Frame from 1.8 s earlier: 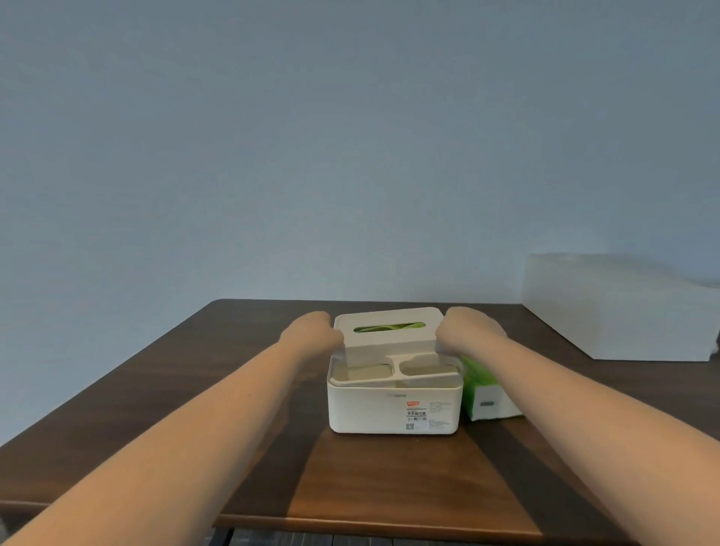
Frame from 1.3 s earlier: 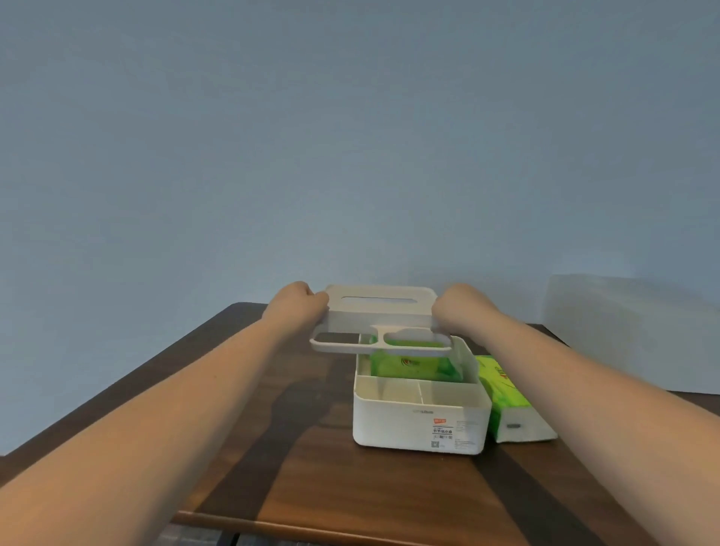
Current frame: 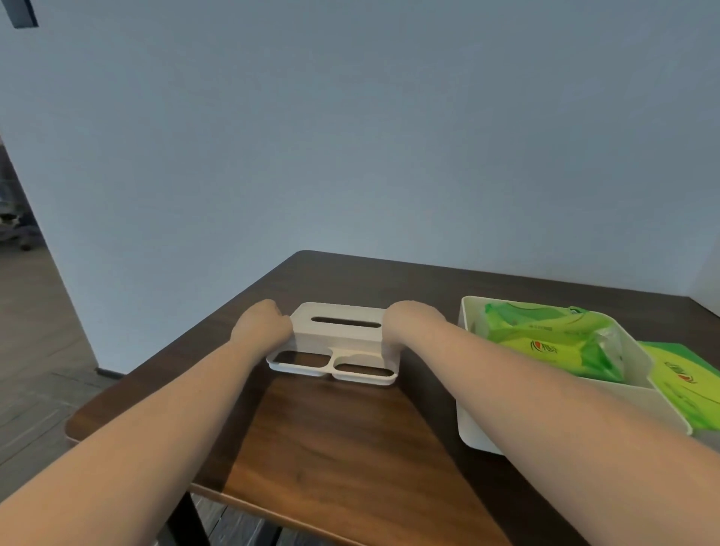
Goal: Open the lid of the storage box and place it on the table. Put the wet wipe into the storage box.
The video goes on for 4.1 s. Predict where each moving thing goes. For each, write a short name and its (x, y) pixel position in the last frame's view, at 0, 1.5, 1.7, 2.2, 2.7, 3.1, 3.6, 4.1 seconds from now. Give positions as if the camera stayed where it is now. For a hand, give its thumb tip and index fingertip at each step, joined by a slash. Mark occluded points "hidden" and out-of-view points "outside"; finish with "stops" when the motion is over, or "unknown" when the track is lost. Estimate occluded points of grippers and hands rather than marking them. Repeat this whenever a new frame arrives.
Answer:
white slotted storage box lid: (336, 341) (351, 335) (351, 335) (351, 335) (351, 335) (351, 335) (351, 335) (351, 342)
flat green wipe pack: (551, 338) (590, 349) (608, 332) (529, 252) (493, 294) (462, 315) stops
thick green wipe pack: (682, 383) (692, 416) (688, 416) (681, 395) (632, 261) (567, 315) (552, 345) (559, 336)
left hand: (281, 317)/(278, 321) (521, 319)/(511, 305) (520, 297)/(518, 302) (449, 248)/(446, 253) (433, 294)/(432, 293) (428, 301)/(422, 290) (397, 302)/(395, 290) (330, 305)/(316, 296)
right hand: (392, 358)/(397, 338) (636, 376)/(664, 347) (632, 388)/(662, 339) (641, 380)/(658, 318) (610, 265)/(637, 186) (556, 337)/(505, 256) (541, 368)/(490, 305) (439, 254)/(434, 254)

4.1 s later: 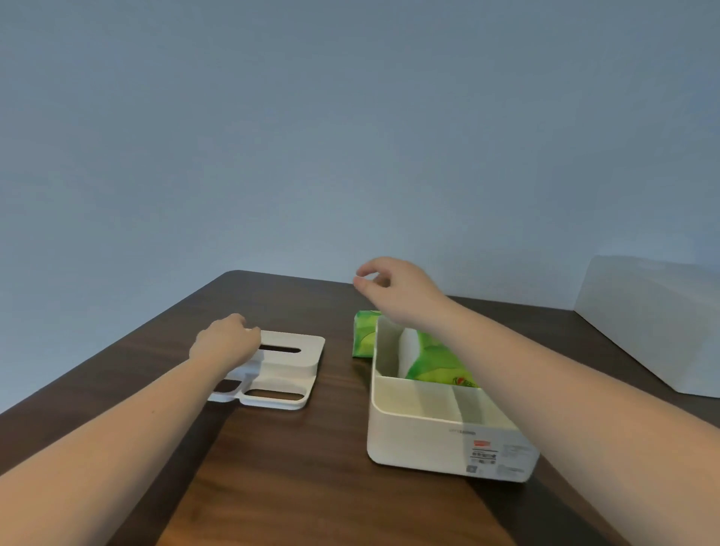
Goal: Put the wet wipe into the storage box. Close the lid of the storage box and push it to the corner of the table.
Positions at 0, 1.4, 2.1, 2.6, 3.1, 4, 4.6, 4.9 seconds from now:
white slotted storage box lid: (267, 366) (371, 323) (497, 370) (496, 368) (485, 367) (499, 397) (532, 414) (558, 401)
white plastic storage box: (444, 411) (444, 411) (444, 411) (444, 411) (444, 411) (451, 429) (460, 437) (475, 429)
thick green wipe pack: (436, 362) (436, 362) (436, 362) (436, 362) (436, 362) (453, 345) (462, 350) (475, 344)
left hand: (254, 327)/(240, 319) (293, 282)/(300, 286) (373, 330)/(384, 329) (368, 341)/(385, 342) (370, 328)/(387, 337) (378, 363)/(375, 386) (376, 376)/(367, 408) (391, 368)/(386, 398)
right hand: (353, 277)/(352, 277) (426, 302)/(430, 305) (525, 362)/(530, 365) (516, 353)/(520, 355) (516, 353)/(509, 355) (526, 378)/(517, 405) (547, 426)/(551, 452) (566, 424)/(559, 434)

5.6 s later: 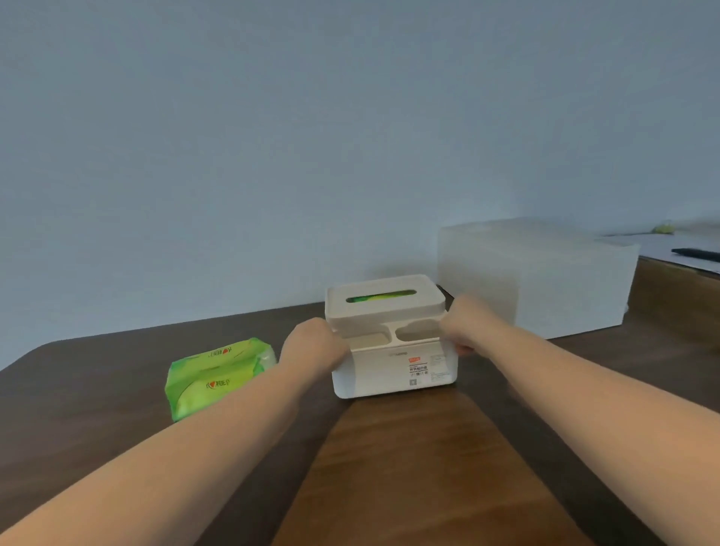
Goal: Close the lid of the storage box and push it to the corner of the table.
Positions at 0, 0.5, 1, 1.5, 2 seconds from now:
white slotted storage box lid: (386, 308) (391, 299) (404, 280) (417, 267) (416, 272)
white plastic storage box: (393, 360) (398, 345) (412, 322) (424, 306) (422, 309)
thick green wipe pack: (381, 296) (385, 288) (397, 269) (412, 258) (411, 263)
left hand: (327, 340)/(330, 353) (338, 332)/(340, 335) (355, 312)/(360, 313) (374, 292)/(378, 294) (376, 297)/(379, 299)
right hand: (459, 339)/(452, 338) (460, 319)/(454, 316) (463, 291)/(465, 295) (474, 280)/(472, 280) (466, 285)/(465, 286)

